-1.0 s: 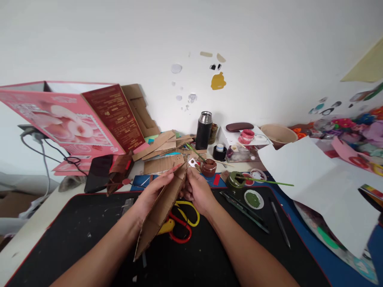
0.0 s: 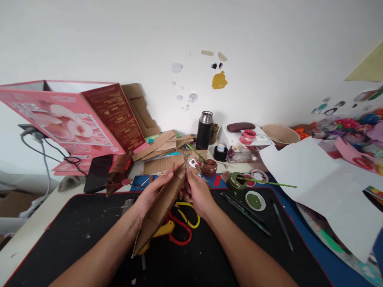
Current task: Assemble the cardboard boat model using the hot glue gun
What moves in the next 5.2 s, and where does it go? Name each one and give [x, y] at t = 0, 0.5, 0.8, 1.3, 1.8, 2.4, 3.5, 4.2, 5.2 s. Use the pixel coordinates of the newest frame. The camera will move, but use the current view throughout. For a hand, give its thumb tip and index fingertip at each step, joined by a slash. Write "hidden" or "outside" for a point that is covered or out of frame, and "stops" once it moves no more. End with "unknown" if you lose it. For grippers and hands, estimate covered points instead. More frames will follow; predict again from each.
brown cardboard boat hull: [160, 207] [162, 208] [166, 204] [166, 205] [167, 209] [167, 208] [157, 199] [164, 201] [163, 198]
left hand: [176, 173]/[183, 169] [178, 174]/[183, 170] [180, 175]/[181, 167] [186, 181]/[178, 174] [186, 182]/[180, 177] [187, 184]/[179, 178] [167, 166]/[171, 165] [177, 172]/[172, 169] [176, 171]/[171, 166]
right hand: [186, 166]/[183, 180] [186, 166]/[183, 180] [189, 164]/[189, 179] [194, 162]/[194, 174] [191, 164]/[193, 176] [191, 165]/[194, 176] [178, 174]/[184, 185] [184, 168]/[186, 175] [184, 168]/[185, 176]

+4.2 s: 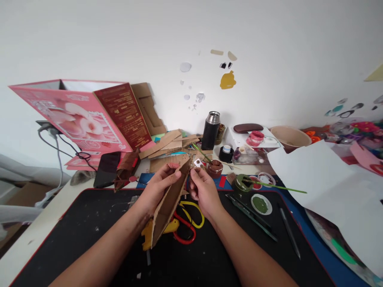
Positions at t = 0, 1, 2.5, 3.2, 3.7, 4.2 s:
brown cardboard boat hull: [170, 199] [169, 196] [163, 196] [130, 174] [132, 182] [136, 176]
yellow hot glue gun: [154, 231] [154, 231] [154, 231] [151, 230] [150, 218] [182, 171]
left hand: [183, 172]/[178, 169] [182, 171]/[177, 165] [174, 165]/[173, 165] [134, 143]/[148, 148] [141, 151]/[145, 145] [145, 156]/[146, 153]
right hand: [190, 168]/[192, 174] [190, 168]/[191, 176] [184, 173]/[188, 179] [158, 252]/[159, 225] [158, 223]/[154, 213] [186, 172]/[185, 176]

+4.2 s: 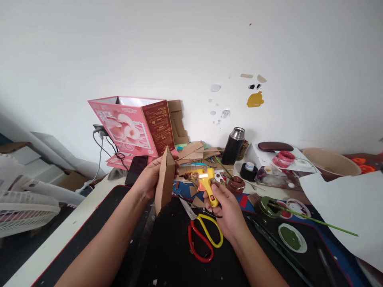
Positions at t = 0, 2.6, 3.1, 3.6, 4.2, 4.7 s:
brown cardboard boat hull: [165, 180] hidden [170, 196] [170, 194] stops
yellow hot glue gun: [206, 182] [213, 187] [212, 189] stops
right hand: [210, 183]/[207, 187] [209, 191]/[202, 209] [207, 192]/[201, 210] [206, 193]/[199, 211] unknown

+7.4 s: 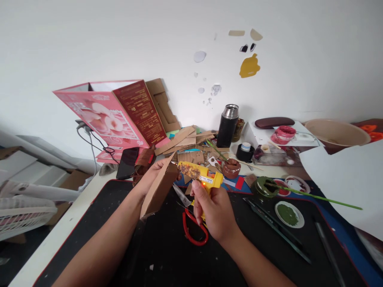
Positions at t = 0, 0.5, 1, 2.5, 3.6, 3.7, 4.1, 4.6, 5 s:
brown cardboard boat hull: [159, 186] [160, 186] [157, 184] [188, 194] [166, 179] [168, 181] [171, 186] stops
yellow hot glue gun: [199, 175] [203, 172] [207, 169] [209, 175] [203, 170] [202, 171] [200, 173] [197, 173] [195, 175]
left hand: [178, 168]/[175, 170] [177, 164]/[175, 167] [169, 153]/[173, 154] [196, 183]/[194, 160] [180, 159]/[181, 150] [181, 160]/[182, 151] [185, 162]/[187, 163] [186, 164]/[187, 162] [186, 165]/[188, 163]
right hand: [193, 179]/[193, 202] [196, 175]/[190, 190] [200, 173]/[197, 191] [196, 174]/[200, 190] [196, 177]/[194, 187] unknown

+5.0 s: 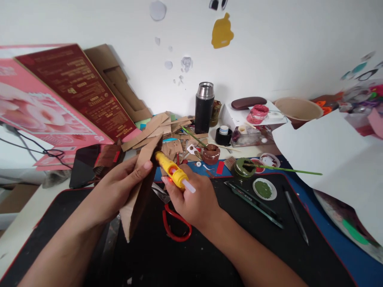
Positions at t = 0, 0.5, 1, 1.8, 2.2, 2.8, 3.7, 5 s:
brown cardboard boat hull: [140, 187] [140, 189] [140, 188] [141, 189] [141, 190] [142, 189] [143, 187] [142, 207]
yellow hot glue gun: [171, 169] [172, 168] [173, 167] [176, 165] [175, 165] [177, 164] [176, 164] [197, 154]
left hand: [155, 160]/[161, 156] [156, 160]/[158, 158] [155, 160]/[158, 159] [156, 161]/[160, 160] [155, 161]/[160, 160] [158, 163]/[162, 161] [160, 167]/[161, 160] [159, 179]/[166, 167]
right hand: [164, 177]/[169, 176] [164, 176]/[169, 172] [167, 175]/[171, 171] [170, 172]/[172, 169] [171, 171]/[173, 167] [171, 171]/[175, 168] [170, 171]/[175, 169] [188, 152]/[189, 166]

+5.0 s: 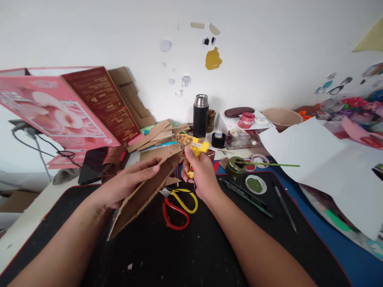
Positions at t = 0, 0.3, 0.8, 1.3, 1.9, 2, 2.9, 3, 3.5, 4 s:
brown cardboard boat hull: [147, 190] [146, 193] [148, 159] [144, 152] [111, 144] [108, 144] [112, 148] [112, 148] [114, 150] [117, 151]
yellow hot glue gun: [194, 147] [195, 148] [203, 147] [201, 149] [182, 154] [169, 166] stops
left hand: [163, 164]/[168, 160] [165, 165]/[172, 165] [158, 172]/[162, 152] [151, 150]/[152, 148] [115, 136]/[116, 138] [115, 136]/[115, 138] [128, 146]/[131, 144] [130, 146]/[133, 145] [133, 147]/[135, 152] [133, 149]/[135, 153]
right hand: [186, 144]/[187, 158] [182, 147]/[188, 159] [193, 143]/[197, 155] [189, 147]/[194, 161] [175, 158]/[173, 175] [161, 172]/[160, 178] [159, 176]/[161, 180] [159, 175]/[161, 178] [159, 174]/[161, 177] [160, 174]/[163, 180]

